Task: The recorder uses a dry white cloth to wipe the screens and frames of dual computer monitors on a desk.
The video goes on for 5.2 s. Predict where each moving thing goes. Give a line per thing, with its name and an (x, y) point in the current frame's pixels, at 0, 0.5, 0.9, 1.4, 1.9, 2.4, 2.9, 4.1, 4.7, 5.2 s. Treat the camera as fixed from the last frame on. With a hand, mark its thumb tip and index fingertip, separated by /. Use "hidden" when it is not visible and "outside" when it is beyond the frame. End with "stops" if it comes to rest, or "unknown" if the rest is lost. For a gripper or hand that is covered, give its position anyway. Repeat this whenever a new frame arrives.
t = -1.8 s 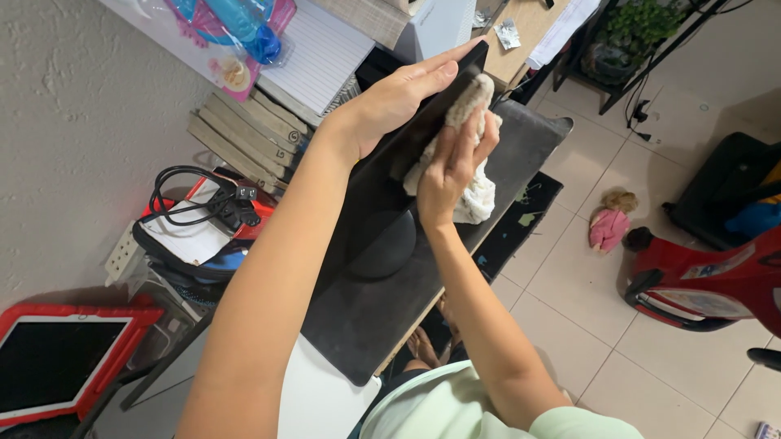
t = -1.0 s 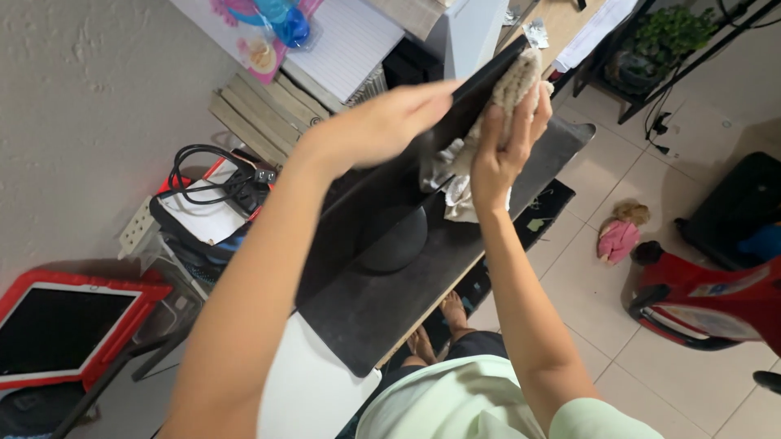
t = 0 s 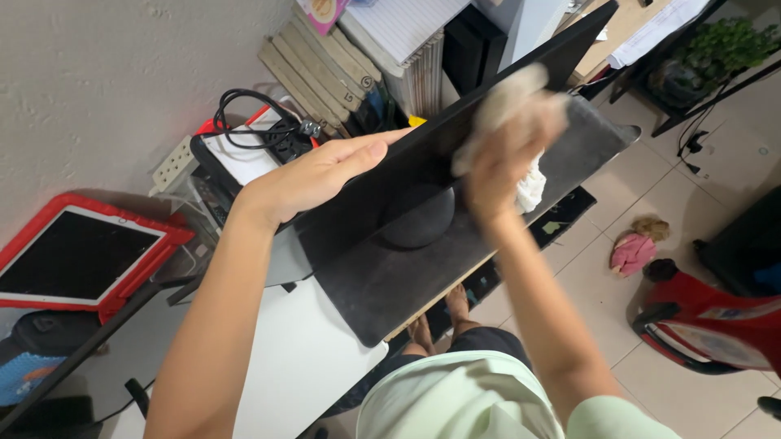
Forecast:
cream knitted wiping cloth: (506, 107) (388, 192) (520, 115) (395, 200) (547, 111) (432, 191) (470, 165) (453, 177) (539, 121) (465, 187)
right hand: (502, 129)/(506, 109) (377, 214)/(369, 201) (519, 131)/(533, 112) (390, 221)/(386, 206) (538, 120)/(569, 96) (430, 203)/(443, 183) (456, 190)/(496, 167) (456, 193)/(457, 170) (533, 130)/(564, 106) (482, 173)/(502, 152)

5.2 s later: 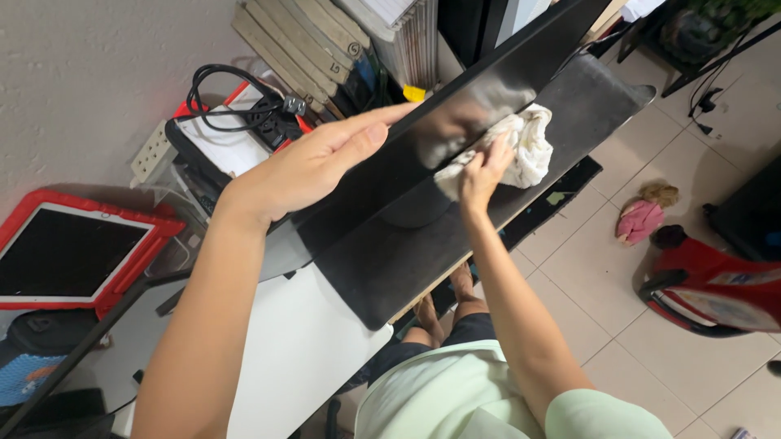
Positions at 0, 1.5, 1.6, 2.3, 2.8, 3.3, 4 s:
cream knitted wiping cloth: (464, 168) (434, 164) (411, 177) (292, 279) (307, 321) (514, 125) (289, 262)
left hand: (382, 133)/(408, 108) (218, 232)/(230, 219) (216, 232)/(231, 221) (217, 233)/(241, 225) (232, 234)/(245, 216) (200, 241)/(240, 231) (208, 233)/(233, 223)
right hand: (482, 153)/(503, 129) (428, 165)/(453, 143) (411, 184)/(427, 161) (301, 294)/(281, 284) (323, 311)/(303, 289) (532, 101)/(567, 75) (299, 280)/(274, 269)

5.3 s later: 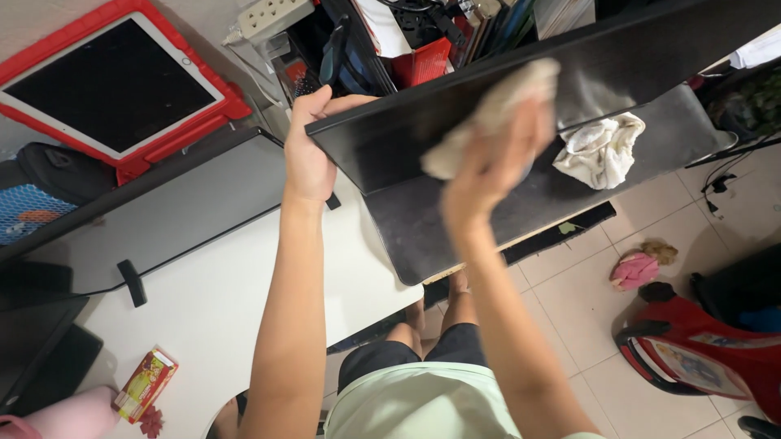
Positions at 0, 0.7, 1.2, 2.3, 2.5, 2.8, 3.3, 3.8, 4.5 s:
cream knitted wiping cloth: (498, 112) (347, 158) (363, 180) (377, 201) (377, 204) (405, 234) (437, 259) (474, 229) (582, 145)
left hand: (320, 89)/(380, 100) (325, 94)/(387, 100) (265, 118)/(389, 91) (323, 133)/(392, 97) (323, 133)/(392, 94) (316, 131)/(370, 107) (420, 259)/(411, 238) (367, 215)/(373, 205) (369, 209)/(343, 175)
right hand: (490, 133)/(523, 101) (356, 191)/(332, 163) (369, 203)/(348, 183) (383, 216)/(369, 193) (385, 219)/(365, 197) (417, 220)/(399, 195) (451, 246)/(438, 214) (480, 229)/(479, 212) (594, 134)/(608, 116)

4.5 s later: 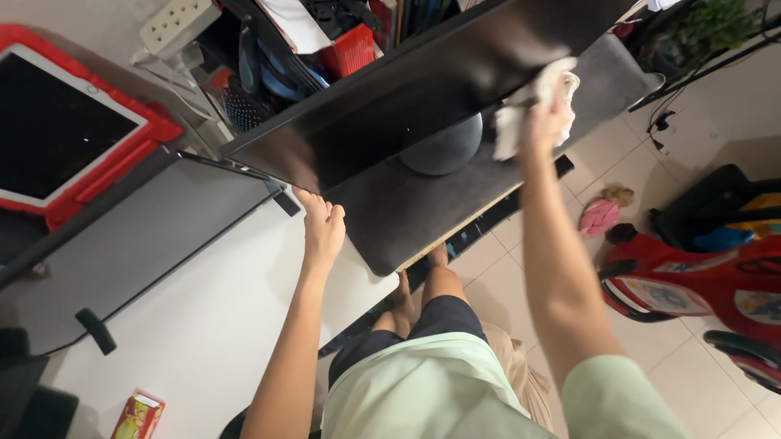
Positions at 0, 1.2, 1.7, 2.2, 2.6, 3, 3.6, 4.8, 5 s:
cream knitted wiping cloth: (533, 107) (458, 126) (343, 182) (352, 202) (399, 160) (347, 202) (350, 127) (451, 144) (465, 140)
left hand: (334, 207)/(301, 177) (320, 197)/(286, 150) (318, 200)/(287, 150) (314, 200)/(292, 148) (317, 204)/(289, 151) (321, 205)/(298, 157) (319, 214)/(293, 149) (393, 211)/(364, 194) (413, 203)/(387, 186)
right hand: (543, 95)/(553, 75) (459, 128)/(483, 87) (351, 196)/(341, 160) (363, 198)/(355, 170) (410, 165)/(420, 123) (365, 216)/(340, 179) (344, 177)/(303, 167) (449, 175)/(422, 153) (461, 169)/(436, 148)

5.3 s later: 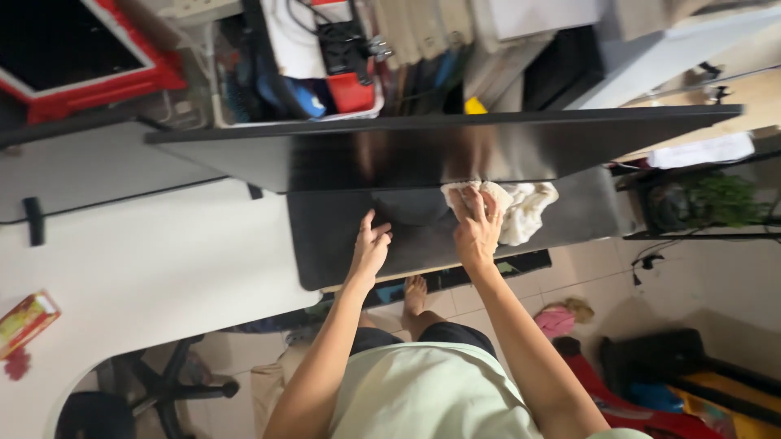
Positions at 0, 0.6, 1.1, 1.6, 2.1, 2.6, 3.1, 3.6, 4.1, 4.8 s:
cream knitted wiping cloth: (476, 199) (570, 200) (560, 216) (513, 247) (467, 274) (440, 234) (442, 181) (485, 164) (556, 150) (552, 162)
left hand: (384, 235)/(372, 210) (382, 234)/(366, 212) (400, 243)/(401, 227) (492, 243)/(481, 228) (449, 266)/(452, 259) (537, 64)/(540, 47) (537, 100)/(482, 123) (538, 97)/(513, 116) (539, 96)/(512, 116) (545, 97)/(523, 112)
right hand: (466, 225)/(453, 190) (556, 219)/(556, 187) (576, 212)/(580, 197) (550, 223)/(521, 211) (479, 266)/(469, 250) (451, 223)/(448, 214) (485, 174)/(478, 166) (516, 161)/(545, 163) (578, 141)/(601, 137) (596, 154)/(612, 152)

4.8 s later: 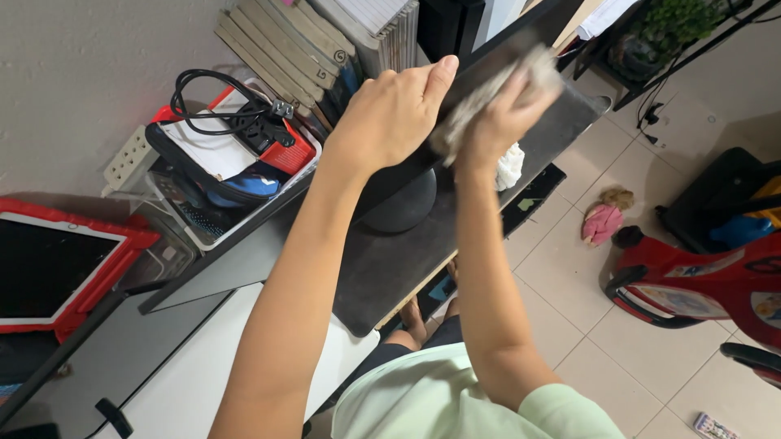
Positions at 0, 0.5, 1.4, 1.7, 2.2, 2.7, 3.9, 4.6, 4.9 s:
cream knitted wiping cloth: (494, 100) (498, 113) (585, 31) (495, 78) (250, 265) (350, 187) (396, 160) (429, 161) (377, 208)
left hand: (450, 63)/(442, 83) (451, 60)/(439, 92) (312, 185)/(327, 169) (183, 284)/(221, 264) (197, 263)/(235, 250) (179, 267)/(228, 237) (174, 261)/(224, 231) (166, 268)/(217, 233) (173, 267)/(220, 235)
right hand: (524, 71)/(536, 59) (528, 92)/(528, 92) (588, 24)/outside (496, 92)/(528, 63) (244, 275)/(242, 268) (346, 191)/(356, 188) (385, 159)/(403, 148) (424, 169)/(432, 148) (375, 217)/(367, 204)

